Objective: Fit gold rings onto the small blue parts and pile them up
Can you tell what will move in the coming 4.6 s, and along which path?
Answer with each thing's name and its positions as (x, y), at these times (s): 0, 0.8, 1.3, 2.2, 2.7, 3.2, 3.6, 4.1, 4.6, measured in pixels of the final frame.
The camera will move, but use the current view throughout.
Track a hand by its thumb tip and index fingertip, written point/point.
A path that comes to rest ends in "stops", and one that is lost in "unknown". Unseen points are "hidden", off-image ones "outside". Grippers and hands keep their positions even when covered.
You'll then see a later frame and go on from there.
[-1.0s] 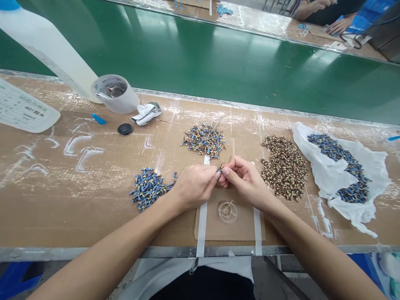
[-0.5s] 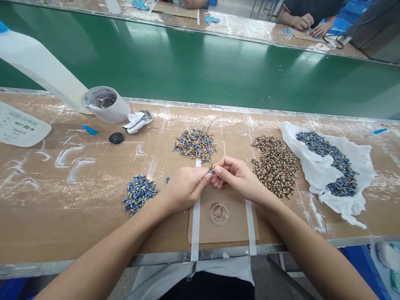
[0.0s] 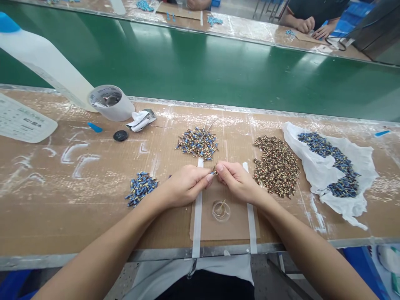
small blue part: (212, 173) (212, 173) (209, 166) (214, 171) (213, 172) (214, 173) (215, 175) (214, 174) (196, 145)
small gold ring: (215, 170) (214, 171) (210, 164) (217, 169) (217, 169) (215, 171) (215, 173) (214, 171) (197, 144)
left hand: (213, 178)/(203, 190) (215, 179)/(207, 189) (211, 167)/(201, 184) (215, 175)/(212, 182) (213, 176)/(213, 181) (215, 179)/(208, 188) (215, 180)/(207, 189) (214, 179)/(207, 189) (198, 149)/(200, 141)
right hand: (216, 167)/(224, 182) (213, 169)/(222, 182) (222, 158)/(219, 178) (217, 163)/(224, 178) (219, 166)/(222, 180) (215, 169)/(224, 181) stops

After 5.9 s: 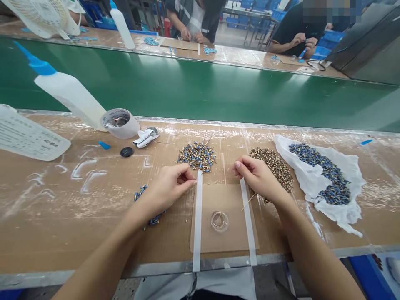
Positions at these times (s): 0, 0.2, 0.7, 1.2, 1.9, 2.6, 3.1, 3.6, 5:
wooden toothpick: (220, 216) (220, 216) (220, 216) (217, 215) (221, 214) (224, 183) (220, 185) (220, 185) (228, 194)
small blue part: (194, 179) (199, 183) (207, 186) (214, 189) (213, 188) (216, 189) (216, 190) stops
left hand: (195, 181)/(190, 185) (200, 183)/(199, 181) (206, 187)/(209, 190) (215, 193)/(217, 194) (215, 193)/(216, 194) (219, 194)/(219, 193) stops
right hand: (237, 164)/(238, 174) (232, 175)/(233, 184) (226, 217)/(224, 209) (220, 217)/(220, 218) (223, 213)/(225, 213) (229, 179)/(230, 181) (225, 182)/(226, 183) (225, 184)/(225, 186) (231, 192)/(234, 195)

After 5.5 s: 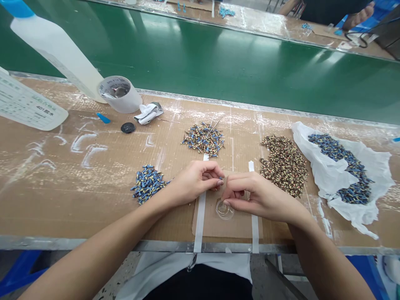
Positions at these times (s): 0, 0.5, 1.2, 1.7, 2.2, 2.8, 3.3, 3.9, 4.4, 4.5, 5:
wooden toothpick: (223, 205) (233, 185) (226, 174) (227, 173) (226, 173) (225, 207) (220, 205) stops
small blue part: (222, 179) (222, 179) (221, 179) (222, 178) (221, 178) (221, 180) (221, 177) (220, 178) (219, 171) (218, 169) (217, 168)
small gold ring: hidden hidden hidden hidden hidden hidden hidden (259, 143) (237, 156) (230, 159) (222, 165)
left hand: (224, 182)/(224, 182) (225, 183)/(224, 182) (224, 183)/(225, 182) (225, 183)/(225, 181) (224, 183)/(225, 182) (225, 184)/(223, 183) (224, 182)/(221, 181) (223, 183)/(221, 183) (220, 175)/(221, 174) (218, 172)/(219, 174) (216, 172)/(215, 178)
right hand: (228, 204)/(232, 209) (238, 180)/(238, 183) (234, 174)/(236, 177) (233, 173)/(235, 177) (233, 174)/(234, 177) (233, 211)/(234, 214) (237, 186)/(242, 187) (265, 144)/(259, 144) (238, 159)/(239, 158) (231, 163)/(234, 163) (223, 169)/(223, 169)

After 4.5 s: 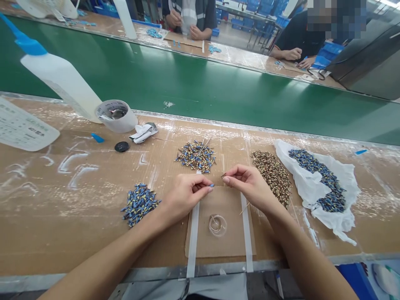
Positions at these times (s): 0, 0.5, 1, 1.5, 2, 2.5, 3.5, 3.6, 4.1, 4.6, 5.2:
small gold ring: (223, 176) (215, 181) (215, 185) (216, 188) (216, 187) (216, 181) stops
left hand: (212, 188)/(213, 191) (210, 189)/(209, 195) (213, 190)/(210, 196) (213, 195)/(207, 203) (213, 193)/(208, 201) (214, 188)/(213, 193) (212, 189)/(204, 201) (212, 189)/(204, 200) (212, 191)/(211, 203) (214, 186)/(213, 195) (213, 188)/(207, 200)
right hand: (224, 180)/(226, 179) (217, 185)/(217, 185) (217, 188)/(217, 190) (216, 192)/(219, 195) (216, 190)/(219, 193) (218, 185)/(218, 189) (216, 185)/(217, 188) (215, 185)/(218, 190) (213, 187)/(218, 192) (218, 180)/(218, 185) (215, 182)/(219, 190)

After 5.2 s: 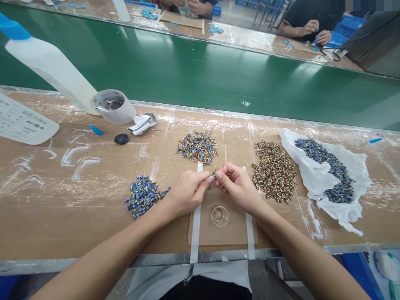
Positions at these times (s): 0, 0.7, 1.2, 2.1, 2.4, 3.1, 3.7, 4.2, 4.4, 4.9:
small blue part: (212, 175) (212, 179) (213, 175) (198, 148) hidden hidden hidden hidden hidden hidden
small gold ring: (214, 172) (214, 176) (216, 171) (199, 146) hidden hidden hidden hidden hidden hidden
small blue part: hidden hidden hidden hidden hidden (153, 188) (175, 172) (199, 173) (199, 176) (203, 177)
left hand: (213, 180)/(207, 192) (213, 183)/(209, 191) (216, 181)/(216, 188) (198, 149)/(194, 158) (164, 169)/(159, 174) (149, 187)/(148, 192) (175, 170)/(176, 170) (196, 179)/(202, 176) (196, 178)/(199, 180) (204, 179)/(202, 182)
right hand: (215, 174)/(219, 182) (214, 177)/(218, 185) (219, 170)/(220, 179) (224, 167)/(220, 177) (219, 173)/(220, 183) (218, 176)/(218, 185) (217, 177)/(217, 186) (217, 178)/(218, 186) (217, 179)/(219, 187) (215, 221)/(216, 215)

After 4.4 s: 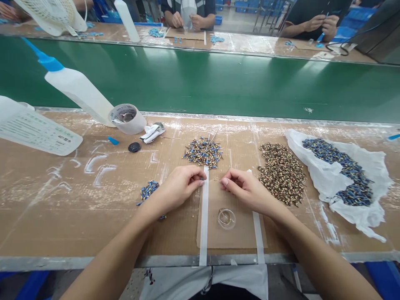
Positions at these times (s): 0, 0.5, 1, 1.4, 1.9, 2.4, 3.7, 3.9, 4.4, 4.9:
wooden toothpick: (223, 216) (223, 217) (225, 214) (226, 216) (235, 191) (229, 185) (227, 187) (235, 207) (226, 217) (229, 186)
small blue part: (205, 179) (209, 179) (214, 183) (220, 188) (221, 192) stops
left hand: (203, 181)/(206, 183) (210, 182)/(209, 185) (214, 185)/(222, 181) (218, 190)/(222, 190) (224, 195)/(225, 194) (224, 196)/(225, 196) stops
right hand: (223, 181)/(225, 190) (222, 222)/(222, 217) (226, 213)/(229, 216) (228, 217)/(229, 217) (237, 186)/(239, 186) (233, 181)/(234, 182) (234, 185)/(235, 186) (235, 207)/(239, 209) (227, 217)/(231, 220) (234, 184)/(237, 185)

